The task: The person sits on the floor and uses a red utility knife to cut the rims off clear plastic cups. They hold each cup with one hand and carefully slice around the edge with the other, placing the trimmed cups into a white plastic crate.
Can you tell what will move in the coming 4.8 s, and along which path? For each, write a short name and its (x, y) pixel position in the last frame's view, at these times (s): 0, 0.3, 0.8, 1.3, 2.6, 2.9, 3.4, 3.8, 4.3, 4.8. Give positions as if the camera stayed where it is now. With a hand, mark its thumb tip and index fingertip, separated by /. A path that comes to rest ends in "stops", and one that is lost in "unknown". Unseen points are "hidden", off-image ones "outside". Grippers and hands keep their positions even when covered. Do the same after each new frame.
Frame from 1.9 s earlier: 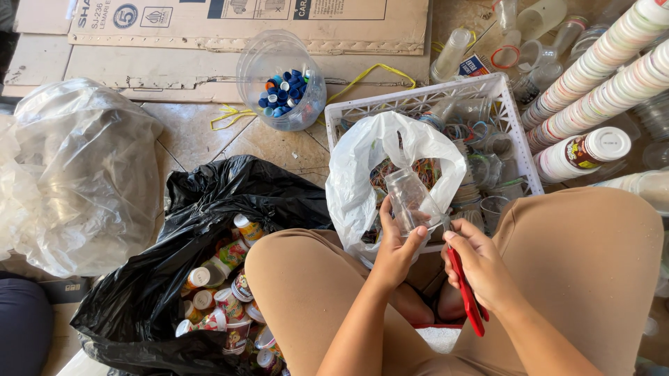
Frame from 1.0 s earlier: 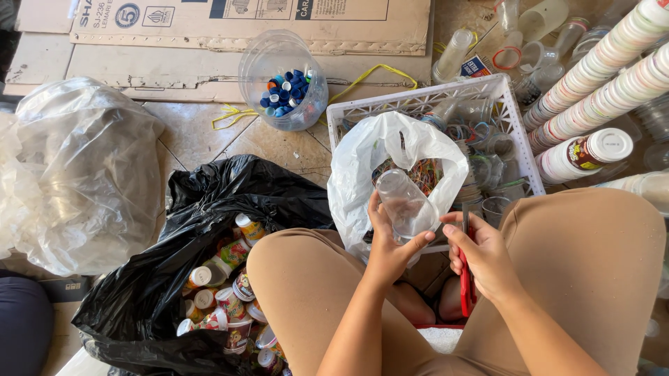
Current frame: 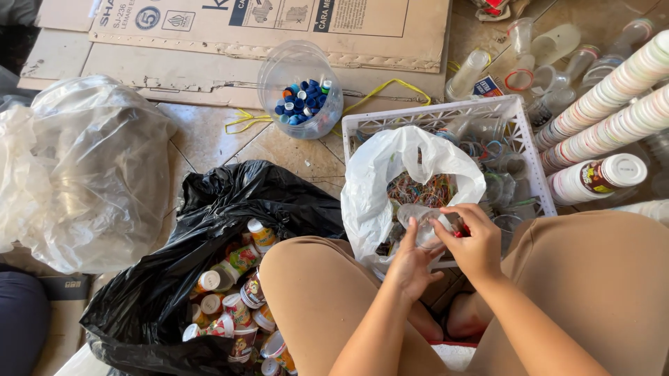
red utility knife: (459, 230) (458, 230) (462, 228) (454, 272) outside outside outside (636, 312) (609, 295) (609, 291)
clear plastic cup: (423, 223) (425, 230) (414, 224) (416, 213) outside outside hidden hidden hidden hidden
left hand: (406, 214)/(420, 231) (427, 222)/(424, 240) (411, 219)/(409, 228) (454, 231)/(404, 208) (449, 259)/(405, 204) (447, 256)/(415, 213) (438, 254)/(413, 220) (455, 263)/(445, 263) (453, 239)/(448, 234) (425, 244)/(426, 241)
right hand: (434, 218)/(441, 211) (443, 217)/(447, 215) (443, 225)/(443, 227) (443, 227)/(444, 236) outside outside outside outside/(663, 241) (621, 258)/(596, 234) (623, 253)/(599, 229)

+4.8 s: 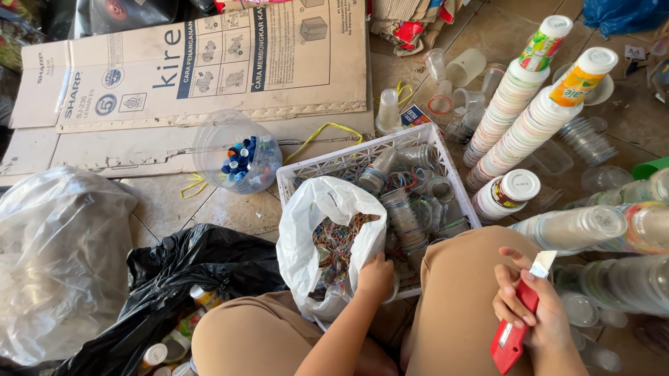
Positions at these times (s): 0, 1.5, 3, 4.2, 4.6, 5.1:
red utility knife: (520, 315) (526, 316) (474, 319) (414, 311) (398, 327) (404, 322)
clear plastic cup: hidden hidden (394, 266) (353, 274) (351, 276) (355, 280)
white plastic bag of trimmings: (331, 245) (315, 230) (326, 245) stops
left hand: (387, 276)/(387, 272) (345, 260)/(334, 217) (381, 294)/(379, 289) (332, 281)/(357, 274) (329, 281)/(352, 270) (328, 283)/(364, 273)
right hand: (526, 275)/(503, 252) (534, 275)/(512, 253) (454, 282)/(441, 262) (409, 275)/(400, 274) (384, 289)/(379, 292) (377, 298)/(376, 295)

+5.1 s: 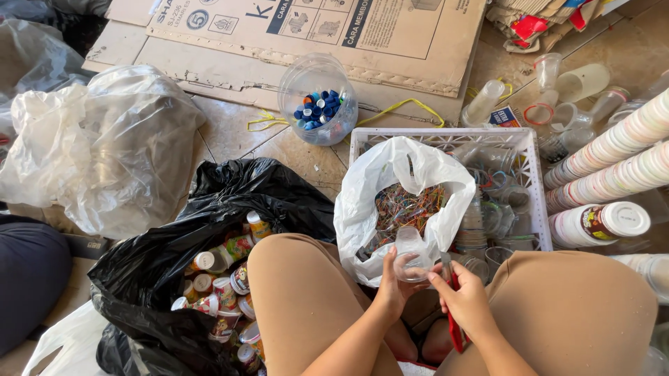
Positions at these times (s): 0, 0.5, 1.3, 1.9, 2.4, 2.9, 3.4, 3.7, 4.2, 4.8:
red utility knife: (454, 308) (459, 298) hidden hidden (431, 343) (445, 332) (442, 333) (439, 329) (434, 336) (429, 329)
clear plastic cup: (412, 255) (415, 257) (410, 265) (420, 255) (405, 252) (406, 256) (402, 252) (404, 252) (403, 251) (398, 253)
left hand: (387, 248)/(419, 253) (396, 255)/(417, 256) (389, 259)/(410, 255) (397, 248)/(415, 252) (382, 255)/(409, 250) (378, 254)/(414, 253) (386, 257)/(402, 253) (395, 257)/(394, 243) (401, 263)/(393, 247) (377, 251)/(399, 248)
right hand: (432, 277)/(430, 275) (440, 270)/(440, 270) (497, 319)/(495, 283) unknown

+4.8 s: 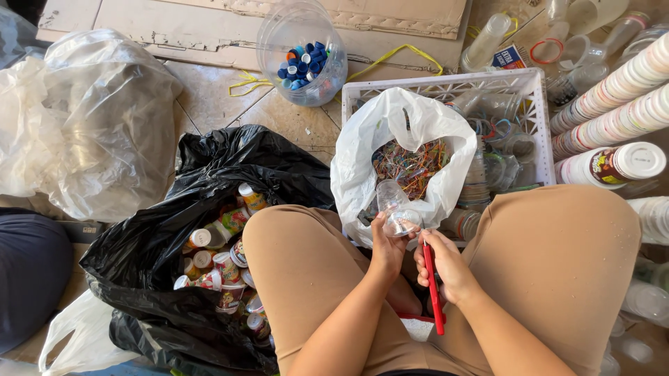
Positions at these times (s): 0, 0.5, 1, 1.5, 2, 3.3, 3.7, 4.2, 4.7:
left hand: (376, 210)/(398, 205) (397, 222)/(392, 205) (391, 219)/(388, 201) (401, 221)/(392, 201) (386, 217)/(394, 202) (401, 218)/(388, 201) (402, 218)/(390, 200) (404, 218)/(389, 198) (395, 215)/(382, 197)

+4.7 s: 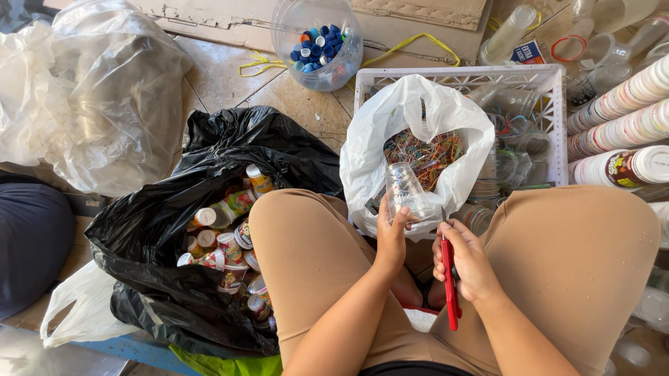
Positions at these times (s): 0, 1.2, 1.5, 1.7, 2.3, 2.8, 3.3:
left hand: (404, 207)/(390, 189) (409, 211)/(394, 182) (409, 213)/(396, 183) (412, 213)/(399, 182) (402, 209)/(397, 180) stops

